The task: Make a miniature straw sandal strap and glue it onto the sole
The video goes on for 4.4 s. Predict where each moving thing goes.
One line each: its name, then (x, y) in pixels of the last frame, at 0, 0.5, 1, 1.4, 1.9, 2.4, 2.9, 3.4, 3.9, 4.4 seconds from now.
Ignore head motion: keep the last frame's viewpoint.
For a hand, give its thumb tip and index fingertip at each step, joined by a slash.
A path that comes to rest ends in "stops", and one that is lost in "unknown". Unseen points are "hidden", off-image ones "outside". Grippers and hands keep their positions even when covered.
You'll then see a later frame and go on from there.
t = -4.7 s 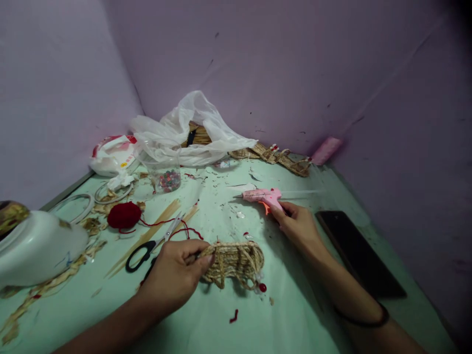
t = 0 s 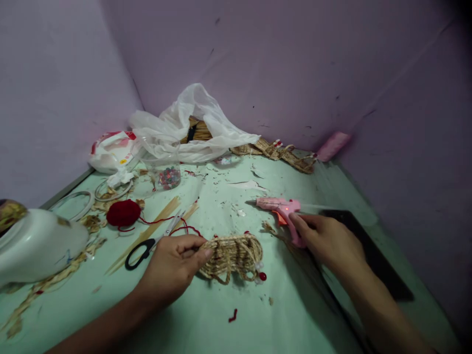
miniature woven straw sandal: (232, 256) (243, 231) (221, 245) (247, 246) stops
left hand: (214, 251)/(212, 259) (231, 259)/(227, 254) (214, 265)/(224, 231) (233, 251)/(238, 238) (233, 251)/(225, 250) (233, 252)/(227, 251) (233, 250)/(227, 250) (237, 252)/(228, 252) stops

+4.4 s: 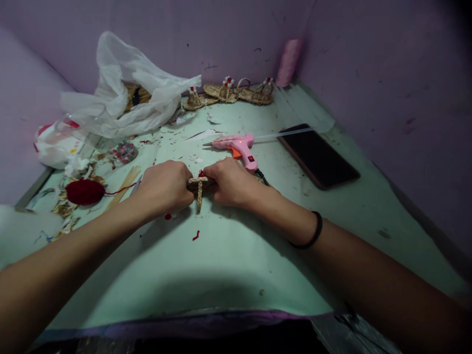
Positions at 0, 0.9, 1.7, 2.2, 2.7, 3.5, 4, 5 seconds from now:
miniature woven straw sandal: (200, 184) (201, 187) (189, 167) (178, 184) (194, 183) (185, 169) (180, 203) (190, 181)
left hand: (187, 192)/(186, 194) (187, 193)/(185, 196) (156, 179)/(164, 182) (156, 189)/(155, 197) (141, 176)/(169, 184) (176, 195)/(175, 204) (119, 185)/(122, 187) (61, 183)/(59, 166)
right hand: (219, 189)/(209, 188) (217, 190)/(209, 188) (179, 190)/(183, 186) (179, 215)/(178, 205) (178, 191)/(175, 178) (179, 189)/(179, 159) (180, 195)/(183, 168) (194, 178)/(203, 165)

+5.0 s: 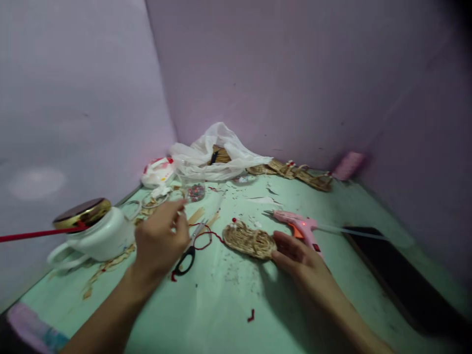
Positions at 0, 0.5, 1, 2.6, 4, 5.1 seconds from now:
pink hot glue gun: (299, 224) (299, 224) (299, 224) (299, 224) (300, 224) (342, 224)
crumpled white tissue: (161, 192) hidden hidden (270, 242) hidden (149, 193)
right hand: (268, 248)/(272, 235) (270, 249)/(270, 236) (285, 248)/(281, 238) (285, 246)/(270, 250) (319, 231)/(315, 230) (335, 246)/(325, 236)

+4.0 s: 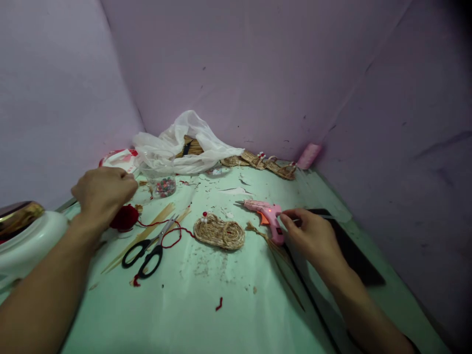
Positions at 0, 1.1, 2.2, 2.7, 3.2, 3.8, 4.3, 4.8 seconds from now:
pink hot glue gun: (267, 212) (299, 210) (272, 246) (268, 248) (270, 250) (272, 251) (273, 250) (283, 241)
miniature woven straw sandal: (219, 232) (218, 238) (218, 241) (220, 240) (221, 244) (219, 244) (219, 245) (216, 239)
left hand: (133, 175)/(127, 184) (215, 233)/(211, 216) (214, 248)/(210, 227) (215, 248)/(212, 228) (213, 250)/(213, 231) (214, 250)/(215, 232) (213, 250)/(214, 232) (214, 243)/(207, 227)
right hand: (283, 217)/(280, 216) (292, 230)/(286, 221) (273, 266)/(264, 260) (271, 271)/(258, 265) unknown

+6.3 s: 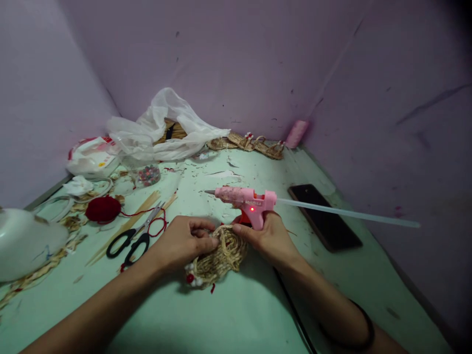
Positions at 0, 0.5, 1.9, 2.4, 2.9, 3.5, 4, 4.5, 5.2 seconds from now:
pink hot glue gun: (249, 202) (250, 205) (295, 255) (284, 268) (276, 267) (270, 266) (288, 222) (254, 200) (220, 178)
miniature woven straw sandal: (218, 256) (221, 260) (188, 235) (190, 236) (191, 235) (191, 236) (190, 234) stops
left hand: (219, 246)/(220, 244) (218, 253)/(219, 256) (179, 247)/(190, 239) (183, 250)/(195, 242) (184, 250)/(197, 242) (184, 251)/(199, 243) (182, 247)/(196, 239) stops
right hand: (233, 227)/(235, 224) (233, 230)/(240, 230) (294, 269)/(272, 253) (287, 283)/(268, 258) (285, 286)/(269, 255) (277, 282)/(259, 257) (286, 232)/(273, 242) unknown

